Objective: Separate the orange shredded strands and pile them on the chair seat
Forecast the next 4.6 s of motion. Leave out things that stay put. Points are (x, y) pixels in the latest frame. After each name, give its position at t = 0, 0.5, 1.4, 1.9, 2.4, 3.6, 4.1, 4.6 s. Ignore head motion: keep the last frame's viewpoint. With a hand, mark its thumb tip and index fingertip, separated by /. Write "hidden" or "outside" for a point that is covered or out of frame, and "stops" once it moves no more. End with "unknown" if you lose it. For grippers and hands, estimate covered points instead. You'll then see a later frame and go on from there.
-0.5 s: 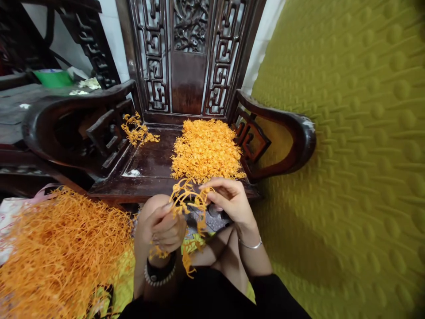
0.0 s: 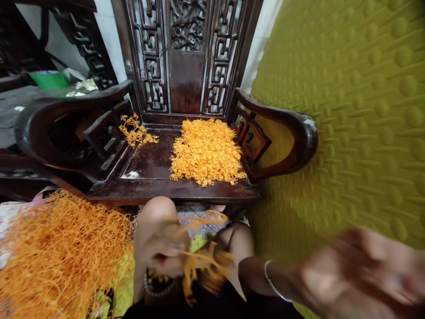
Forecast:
orange branching strand: (185, 215) (189, 220) (186, 205) (182, 207) (179, 208) (177, 206) (131, 213) (164, 194)

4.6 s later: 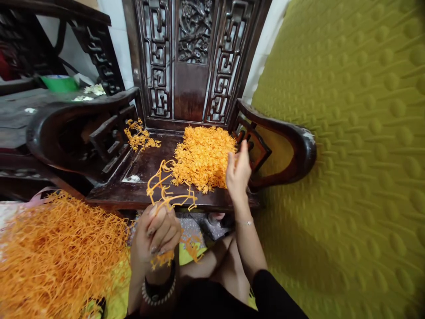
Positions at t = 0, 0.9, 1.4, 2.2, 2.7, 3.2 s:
orange branching strand: (167, 199) (172, 201) (183, 212) (183, 216) (200, 213) (210, 246)
left hand: (156, 210)/(151, 232) (161, 207)/(155, 228) (180, 195)/(174, 211) (188, 201)/(189, 185) (210, 213)/(214, 215) (222, 238)/(218, 255)
right hand: (233, 156)/(240, 143) (203, 182)/(201, 178) (234, 189)/(209, 188) (202, 261)/(208, 217) (215, 219)/(214, 219) (233, 230)/(233, 231)

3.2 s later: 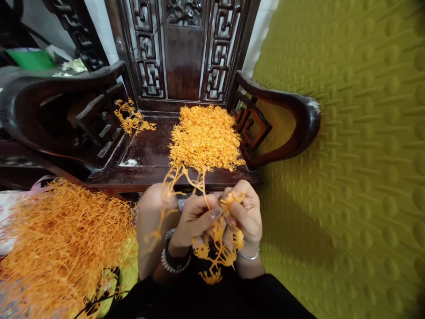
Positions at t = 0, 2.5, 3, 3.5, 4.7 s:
orange branching strand: (209, 217) hidden hidden (184, 190) (176, 201)
right hand: (232, 201)/(232, 203) (226, 121)/(222, 114) (263, 127)/(267, 111) (211, 164)/(202, 171) unknown

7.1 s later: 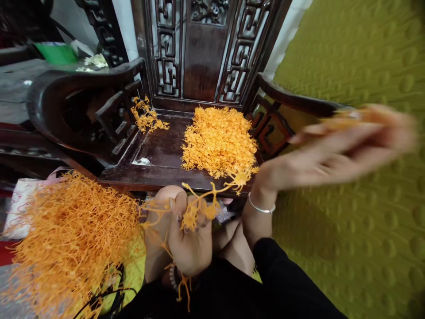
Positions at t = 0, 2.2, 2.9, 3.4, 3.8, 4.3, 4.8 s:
orange branching strand: (189, 213) (181, 217) (191, 212) (197, 219) (187, 223) (140, 201) (161, 196)
left hand: (173, 201)/(184, 223) (165, 201)/(175, 226) (191, 196)/(203, 220) (206, 198)/(218, 221) (212, 197)/(214, 224) (116, 191)/(134, 219) (178, 182)/(184, 192)
right hand: (322, 122)/(274, 107) (335, 156)/(306, 137) (239, 202)/(223, 200) (224, 217)/(225, 217) (209, 227)/(218, 224) (211, 266)/(228, 283) (309, 181)/(281, 157)

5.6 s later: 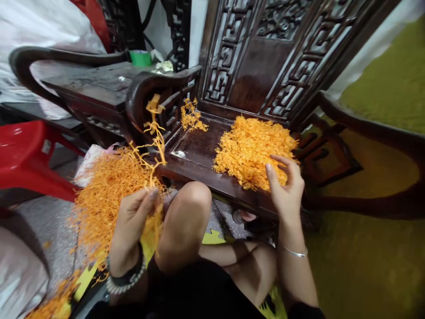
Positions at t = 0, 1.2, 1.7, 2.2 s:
small tangle of orange strands: (192, 117) (198, 99) (196, 120) (242, 179)
right hand: (268, 167)/(270, 159) (200, 110)/(200, 109) (207, 122)/(204, 125) (383, 222)/(374, 216)

